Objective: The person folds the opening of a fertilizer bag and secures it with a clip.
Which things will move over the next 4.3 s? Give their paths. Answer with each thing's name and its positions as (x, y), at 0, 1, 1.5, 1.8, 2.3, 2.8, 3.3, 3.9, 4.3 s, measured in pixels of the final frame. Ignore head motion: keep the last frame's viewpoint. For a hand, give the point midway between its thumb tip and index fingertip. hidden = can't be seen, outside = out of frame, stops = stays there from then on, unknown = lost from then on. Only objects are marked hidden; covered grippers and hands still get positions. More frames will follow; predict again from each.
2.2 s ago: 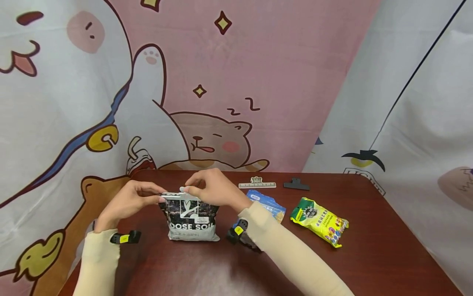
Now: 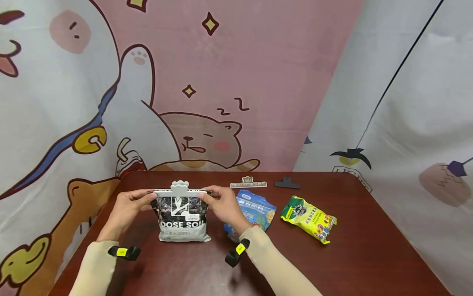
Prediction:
white bag clip: (180, 191) (183, 190) (185, 193) (187, 196) stops
left hand: (160, 194) (166, 193) (168, 198) (170, 200) (170, 204) (169, 204) (171, 192) (193, 181) (216, 183)
right hand: (203, 194) (203, 193) (206, 198) (208, 201) (210, 201) (209, 203) (217, 192) (238, 185) (257, 185)

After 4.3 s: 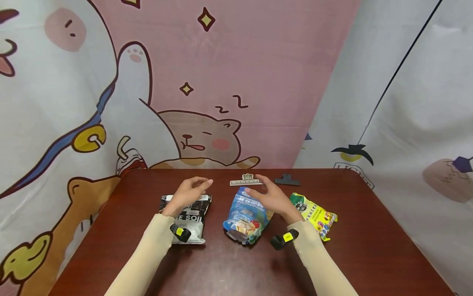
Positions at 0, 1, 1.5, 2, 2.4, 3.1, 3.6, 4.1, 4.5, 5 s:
blue fertilizer pouch: (248, 216) (248, 216) (253, 216) (252, 218) (252, 217) (253, 214) (256, 212) (258, 209) (261, 205) (262, 205)
left hand: (215, 181) (241, 189) (243, 195) (241, 196) (241, 196) (239, 191) (237, 188) (234, 187) (232, 189) (230, 189)
right hand: (256, 183) (282, 200) (281, 206) (281, 208) (278, 208) (277, 199) (278, 192) (278, 186) stops

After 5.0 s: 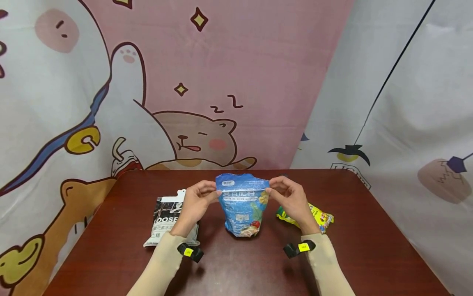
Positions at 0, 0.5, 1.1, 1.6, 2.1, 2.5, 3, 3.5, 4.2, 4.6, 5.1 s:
blue fertilizer pouch: (243, 206) (243, 206) (243, 210) (244, 214) stops
left hand: (225, 190) (225, 183) (230, 192) (231, 195) (237, 198) (246, 199) (250, 202) (246, 201) (243, 201) (238, 201) (237, 201)
right hand: (273, 188) (270, 186) (266, 191) (267, 193) (261, 198) (254, 201) (250, 203) (253, 202) (254, 201) (258, 200) (259, 199)

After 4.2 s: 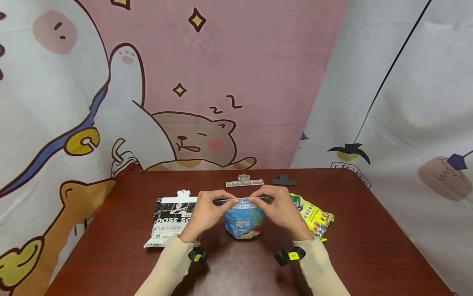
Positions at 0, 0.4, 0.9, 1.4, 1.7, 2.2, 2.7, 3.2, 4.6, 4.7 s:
left hand: (243, 201) (238, 201) (237, 201) (233, 200) stops
right hand: (254, 201) (258, 200) (258, 199) (263, 197) (263, 197) (264, 198) (265, 198) (266, 188) (261, 178) (260, 178)

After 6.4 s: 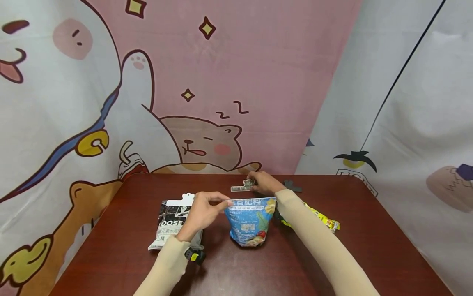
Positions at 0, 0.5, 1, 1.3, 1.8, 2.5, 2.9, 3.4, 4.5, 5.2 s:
piano-key patterned clip: (248, 187) (247, 187) (246, 188) (248, 188) (252, 187) (262, 183) (267, 182) (271, 182) (268, 185) (259, 193)
right hand: (253, 185) (252, 184) (252, 186) (254, 186) (257, 183) (269, 179) (274, 177) (279, 176) (277, 178) (266, 187)

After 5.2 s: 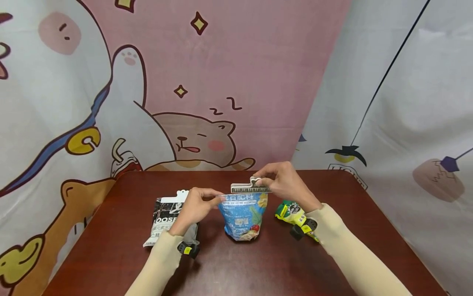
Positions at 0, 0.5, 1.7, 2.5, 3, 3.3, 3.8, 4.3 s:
piano-key patterned clip: (252, 187) (245, 191) (240, 195) (239, 195) (242, 194) stops
right hand: (259, 182) (252, 187) (245, 190) (243, 190) (249, 180) (264, 177) (271, 193) (270, 197)

